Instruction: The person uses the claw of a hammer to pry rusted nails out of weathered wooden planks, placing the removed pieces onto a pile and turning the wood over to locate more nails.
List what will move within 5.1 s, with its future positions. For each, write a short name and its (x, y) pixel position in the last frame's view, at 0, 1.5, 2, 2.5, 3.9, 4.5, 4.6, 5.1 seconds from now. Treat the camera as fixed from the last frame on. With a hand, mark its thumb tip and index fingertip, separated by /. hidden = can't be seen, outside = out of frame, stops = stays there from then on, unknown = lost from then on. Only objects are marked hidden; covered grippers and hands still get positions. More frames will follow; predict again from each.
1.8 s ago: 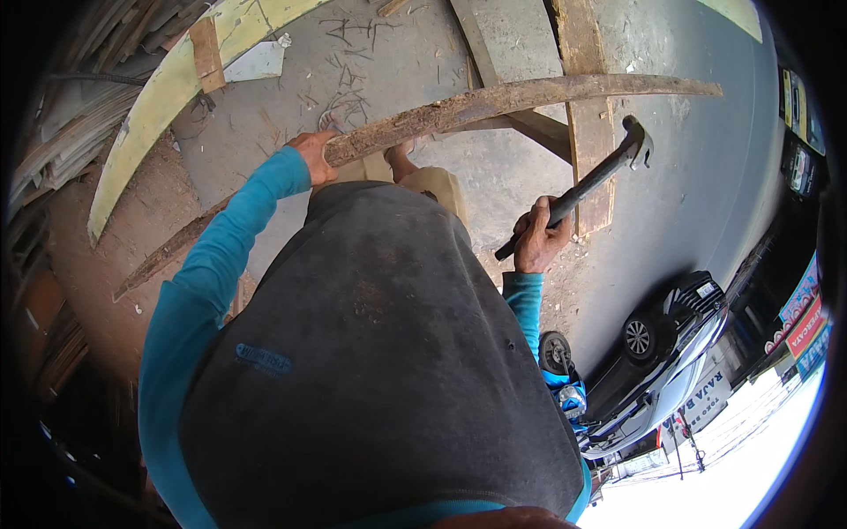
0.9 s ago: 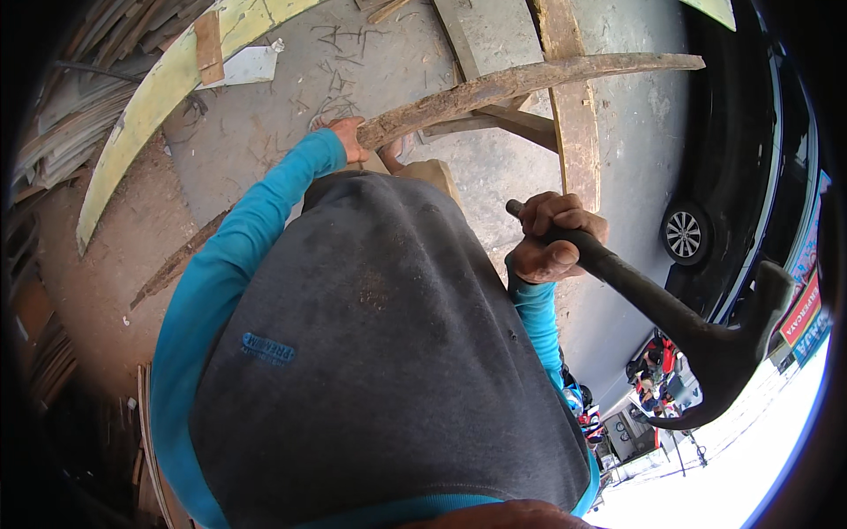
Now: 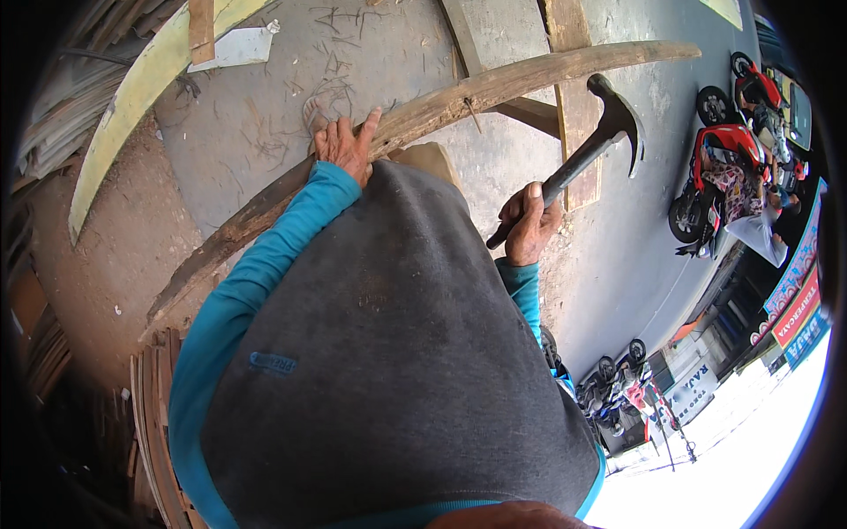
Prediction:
claw hammer: (572, 169) (470, 101) (468, 93) (475, 91) (588, 51) (459, 39) (461, 36) (451, 36)
long weathered brown plank: (410, 122) (407, 105) (408, 97) (415, 94) (416, 104) (421, 112) stops
left hand: (364, 164)/(378, 112) (372, 138)/(374, 137) (374, 131)/(371, 116) (375, 133)/(369, 97) (372, 146)/(364, 112) (382, 154)/(373, 127) (381, 150)/(373, 124) (392, 151)/(379, 127)
right hand: (537, 183)/(525, 198) (456, 136)/(463, 154) (455, 129)/(471, 147) (462, 133)/(470, 148) (526, 27)/(522, 38) outside outside outside

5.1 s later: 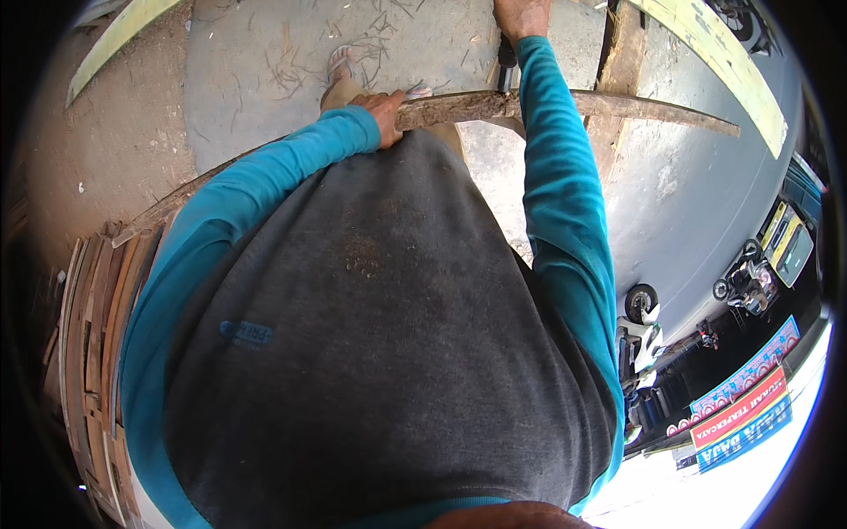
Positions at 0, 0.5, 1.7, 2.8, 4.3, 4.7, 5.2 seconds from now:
claw hammer: (507, 50) outside (575, 236) (491, 163) (538, 205) (492, 136) (477, 163)
long weathered brown plank: (443, 108) (437, 115) (470, 76) (464, 75) (458, 84) (452, 89) (448, 92)
left hand: (398, 134)/(396, 106) (413, 136)/(400, 105) (387, 86)/(408, 45) (381, 85)/(400, 46) (365, 89)/(391, 46) (369, 99)/(392, 51) (361, 101)/(391, 54)
right hand: outside outside (533, 233)/(521, 224) (474, 164)/(470, 174) (506, 200)/(491, 209) (471, 145)/(469, 160) (454, 172)/(451, 194)

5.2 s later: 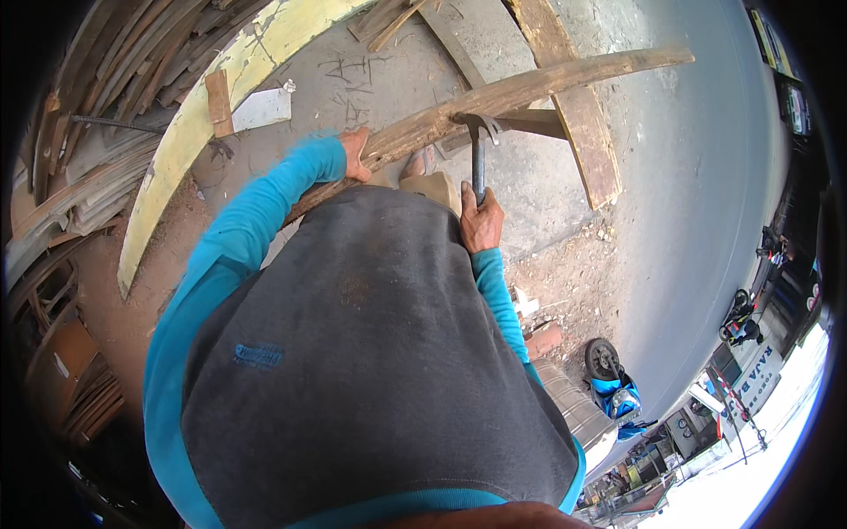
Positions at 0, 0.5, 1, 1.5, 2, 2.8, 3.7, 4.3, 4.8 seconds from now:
claw hammer: (478, 165) (473, 168) (496, 142) (480, 144) (425, 192) (388, 301) (387, 182) (442, 211) (453, 219)
long weathered brown plank: (423, 128) (426, 129) (379, 162) (351, 181) (294, 215) (306, 214) (301, 213) (287, 216) (288, 210)
left hand: (366, 175)/(364, 128) (361, 175)/(359, 135) (378, 128)/(365, 147) (290, 254)/(262, 193) (267, 245)/(258, 211) (276, 249)/(266, 220) (274, 245)/(264, 209) (268, 247)/(273, 213) (261, 242)/(274, 237)
right hand: (465, 183)/(476, 202) (461, 185)/(473, 198) (479, 134)/(473, 137) (464, 123)/(464, 125) (404, 195)/(419, 204) (347, 289)/(364, 243) (390, 207)/(414, 204) (428, 212)/(433, 227) (441, 220)/(440, 228)

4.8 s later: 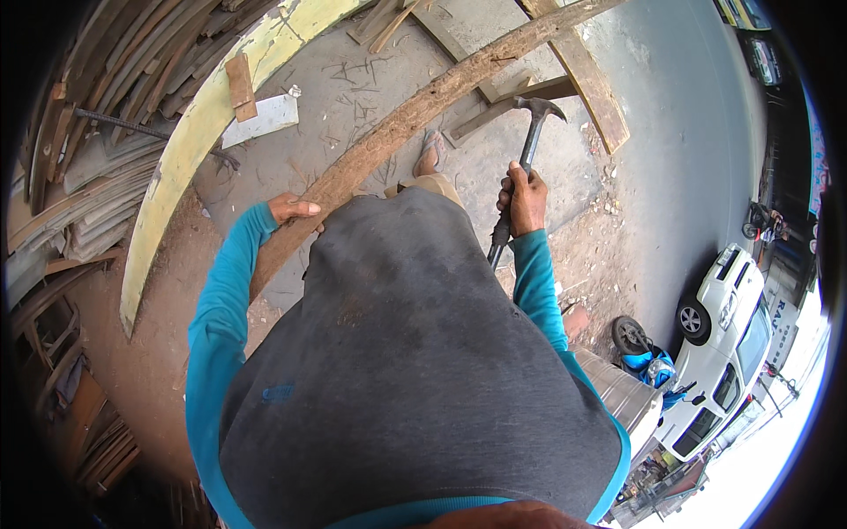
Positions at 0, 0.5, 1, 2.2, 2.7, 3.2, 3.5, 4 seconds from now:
claw hammer: (525, 161) (507, 147) (461, 135) (421, 135) (433, 207) (415, 196) (419, 201) (451, 190)
long weathered brown plank: (384, 139) (353, 164) (370, 172) (350, 97) (405, 65) stops
small wooden block: (240, 81) (240, 81) (240, 81) (240, 81) (240, 81) (240, 81) (250, 77) (224, 34)
left hand: (315, 214)/(323, 215) (330, 197)/(315, 189) (321, 188)/(306, 181) (233, 174)/(254, 166) (219, 171)/(242, 165) (260, 130)/(250, 137) (278, 86)/(242, 82) (242, 31)/(214, 46)
right hand: (516, 162)/(512, 174) (503, 128)/(495, 144) (457, 87)/(448, 94) (405, 115)/(407, 125) (432, 181)/(429, 196) (410, 188)/(408, 195) (415, 193)/(409, 201) (456, 175)/(454, 172)

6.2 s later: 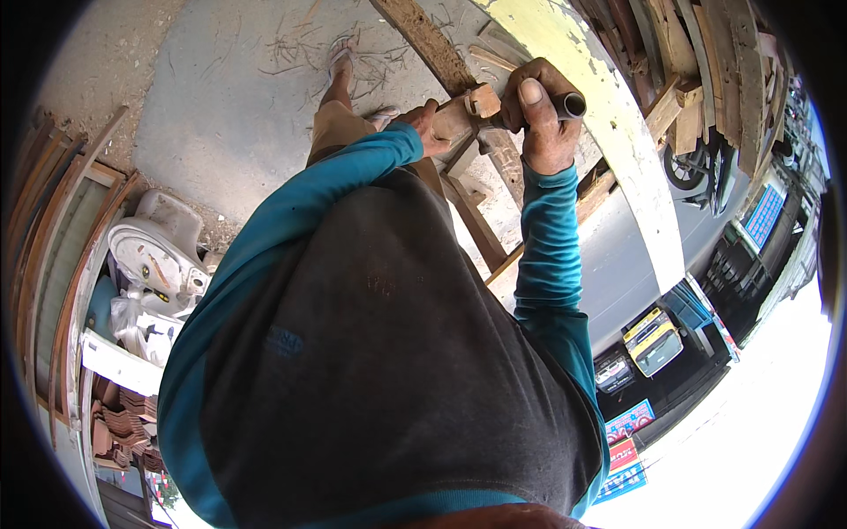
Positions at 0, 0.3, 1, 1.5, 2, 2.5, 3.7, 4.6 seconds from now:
claw hammer: (529, 112) (514, 149) (543, 137) (466, 56) (468, 50) (477, 36) (510, 77) (573, 284)
small wooden block: (463, 114) (465, 116) (477, 109) (467, 121) (483, 111) (469, 107) (478, 103) (459, 113)
left hand: (445, 144)/(430, 112) (447, 147)/(431, 115) (459, 141)/(440, 106) (462, 148)/(449, 120) (474, 139)/(457, 114) (467, 128)/(447, 115) (472, 124)/(448, 109) (445, 108)/(447, 122)
right hand: (523, 83)/(513, 97) (513, 144)/(515, 142) (598, 133)/(580, 154) outside outside outside outside/(513, 16) (598, 315)/(585, 312)

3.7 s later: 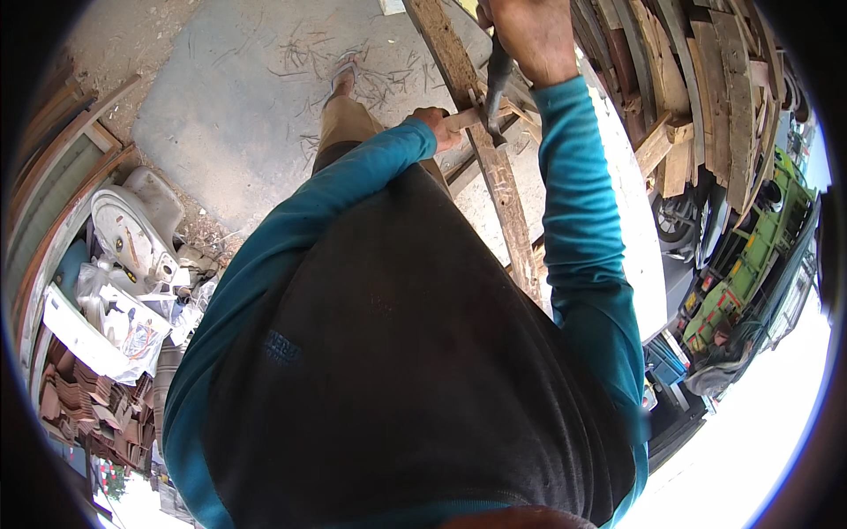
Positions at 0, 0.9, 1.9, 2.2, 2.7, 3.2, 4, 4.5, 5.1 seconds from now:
claw hammer: (499, 69) (566, 301) (441, 202) (446, 165) (584, 116) (591, 81) (572, 81) stops
long weathered brown plank: (479, 126) (479, 126) (479, 126) (479, 126) (479, 126) (479, 126) (479, 126) (402, 35) (424, 27)
small wooden block: (468, 118) (448, 120) (310, 61) (263, 52) outside outside (504, 3) stops
left hand: (460, 139)/(439, 124) (435, 116)/(436, 133) (312, 93)/(300, 89) (270, 79)/(261, 86) (294, 16)/(283, 26) outside outside outside outside
right hand: outside/(502, 0) (581, 327)/(566, 327) (465, 181)/(452, 208) (525, 178)/(496, 196) (638, 150)/(614, 150) (635, 131)/(623, 122) (518, 95)/(530, 103) (452, 151)/(490, 132) (474, 153)/(499, 139)

